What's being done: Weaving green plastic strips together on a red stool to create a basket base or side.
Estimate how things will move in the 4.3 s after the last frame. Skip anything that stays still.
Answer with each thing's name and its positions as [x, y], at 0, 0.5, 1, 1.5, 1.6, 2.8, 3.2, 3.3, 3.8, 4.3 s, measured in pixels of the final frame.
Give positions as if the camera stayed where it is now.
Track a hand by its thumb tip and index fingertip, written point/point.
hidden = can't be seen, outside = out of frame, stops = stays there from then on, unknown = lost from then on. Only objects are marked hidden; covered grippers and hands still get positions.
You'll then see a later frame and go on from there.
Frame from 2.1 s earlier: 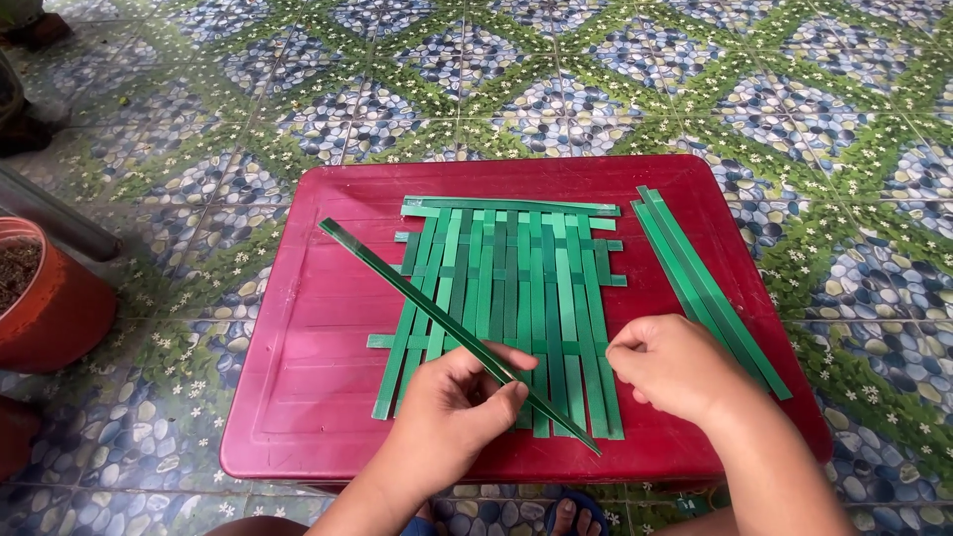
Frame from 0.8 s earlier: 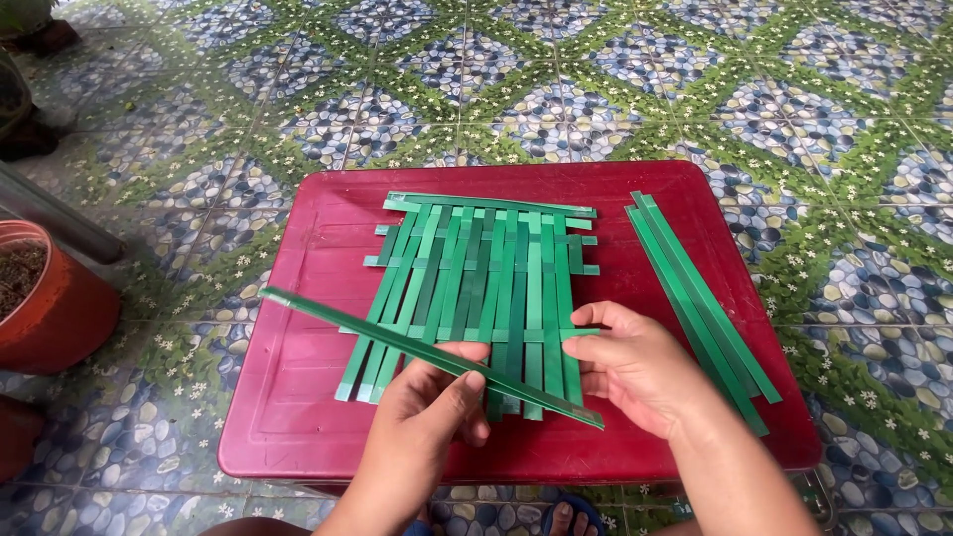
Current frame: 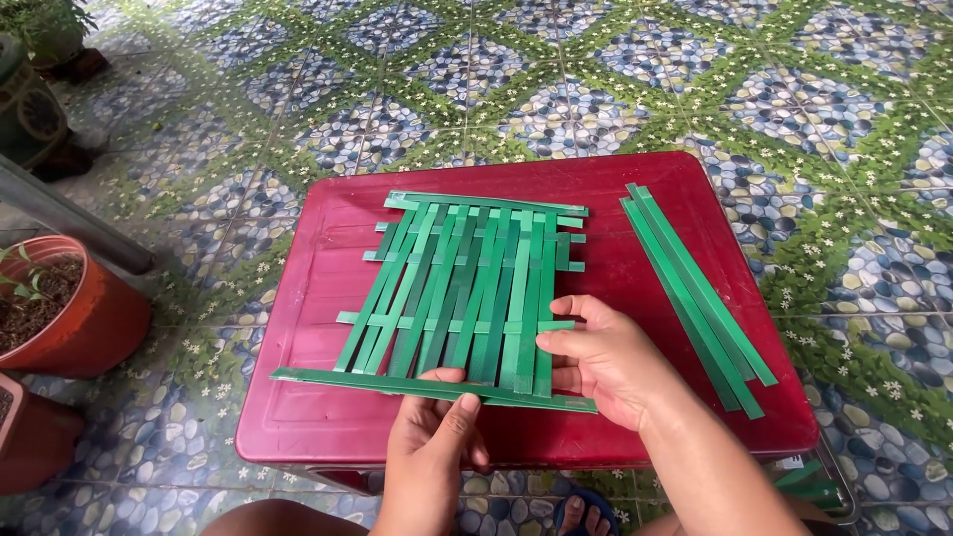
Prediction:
left hand: [472, 399]/[464, 375] [480, 401]/[472, 378] [481, 398]/[471, 378] [490, 408]/[481, 389] [488, 407]/[479, 388] [484, 398]/[478, 382] [481, 408]/[463, 386] [482, 405]/[473, 405] [487, 402]/[494, 413] [487, 403]/[493, 399]
right hand: [539, 340]/[546, 309] [538, 340]/[545, 312] [534, 337]/[536, 319] [524, 349]/[518, 336] stops

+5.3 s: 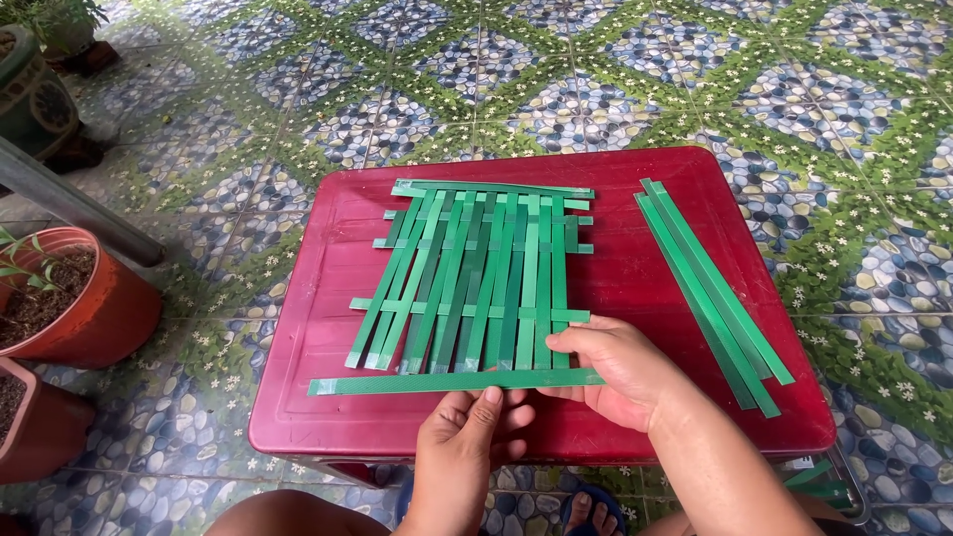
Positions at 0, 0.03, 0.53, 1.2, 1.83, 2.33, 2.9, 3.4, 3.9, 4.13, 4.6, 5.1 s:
left hand: [494, 390]/[497, 404] [495, 388]/[495, 409] [471, 376]/[477, 395] [463, 361]/[476, 370] [469, 352]/[483, 357] [458, 361]/[475, 363] [455, 361]/[473, 360] [461, 357]/[479, 354] [460, 340]/[477, 342] [469, 347]/[478, 351] [469, 351]/[476, 355] [467, 352]/[473, 357]
right hand: [549, 339]/[538, 330] [549, 339]/[538, 330] [551, 336]/[539, 326] [548, 337]/[537, 327] [562, 334]/[550, 322] [551, 333]/[539, 323] [546, 334]/[535, 325] [556, 333]/[545, 324] [552, 330]/[543, 323] [551, 329]/[543, 324] [555, 334]/[539, 346] [541, 353]/[543, 364]

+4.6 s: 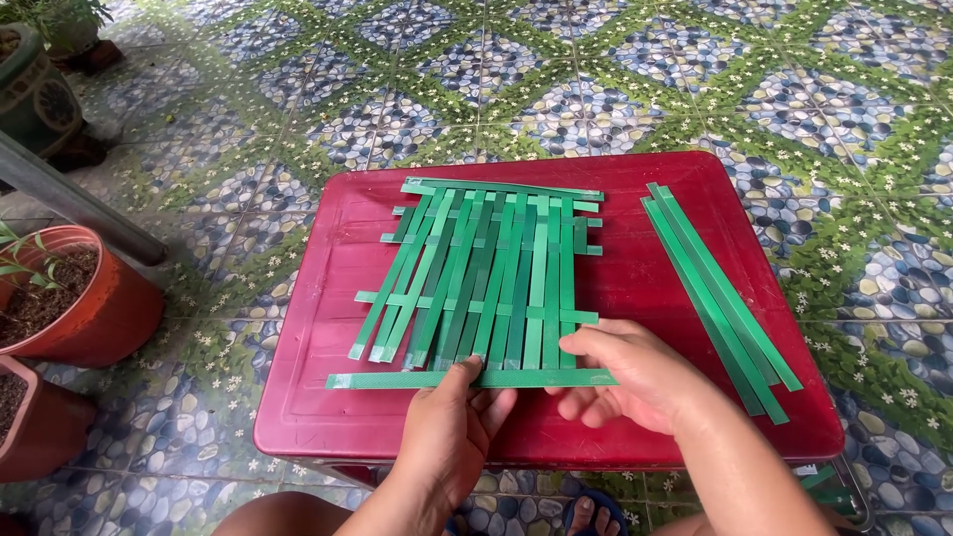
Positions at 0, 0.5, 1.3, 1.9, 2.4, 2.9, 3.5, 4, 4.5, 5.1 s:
green plastic strip with taped ends: [472, 378] [462, 378] [462, 375] [461, 364] [462, 364] [466, 360] [465, 358] [465, 352] [468, 360] [471, 359]
left hand: [475, 357]/[481, 360] [472, 358]/[479, 363] [466, 361]/[478, 360] [460, 365]/[475, 368] [466, 368]/[467, 373] [464, 359]/[463, 369] [445, 369]/[467, 361] [441, 364]/[458, 365] [441, 357]/[453, 358] [458, 353]/[448, 367]
right hand: [562, 341]/[545, 352] [547, 359]/[548, 370] [544, 353]/[549, 365] [554, 338]/[542, 344] [553, 339]/[544, 346] [556, 338]/[544, 341] [557, 334]/[568, 320] [559, 331]/[560, 321] [555, 339]/[559, 334] [557, 337]/[560, 336]

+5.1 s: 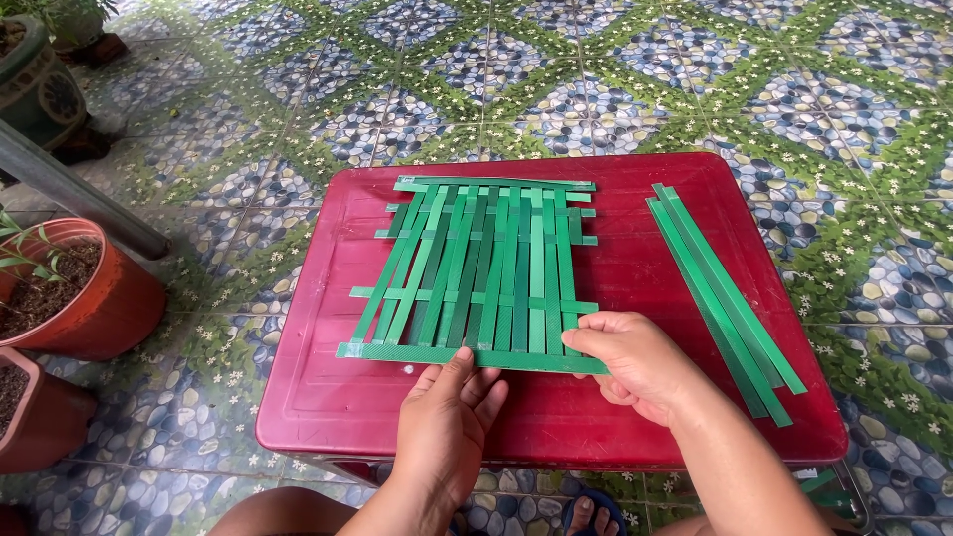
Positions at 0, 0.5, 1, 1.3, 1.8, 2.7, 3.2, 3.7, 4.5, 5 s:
right hand: [563, 337]/[566, 336] [565, 336]/[565, 340] [531, 339]/[547, 336] [491, 375]/[487, 342] [497, 371]/[484, 347] [505, 371]/[487, 352] [513, 363]/[486, 353] [504, 366]/[484, 356] stops

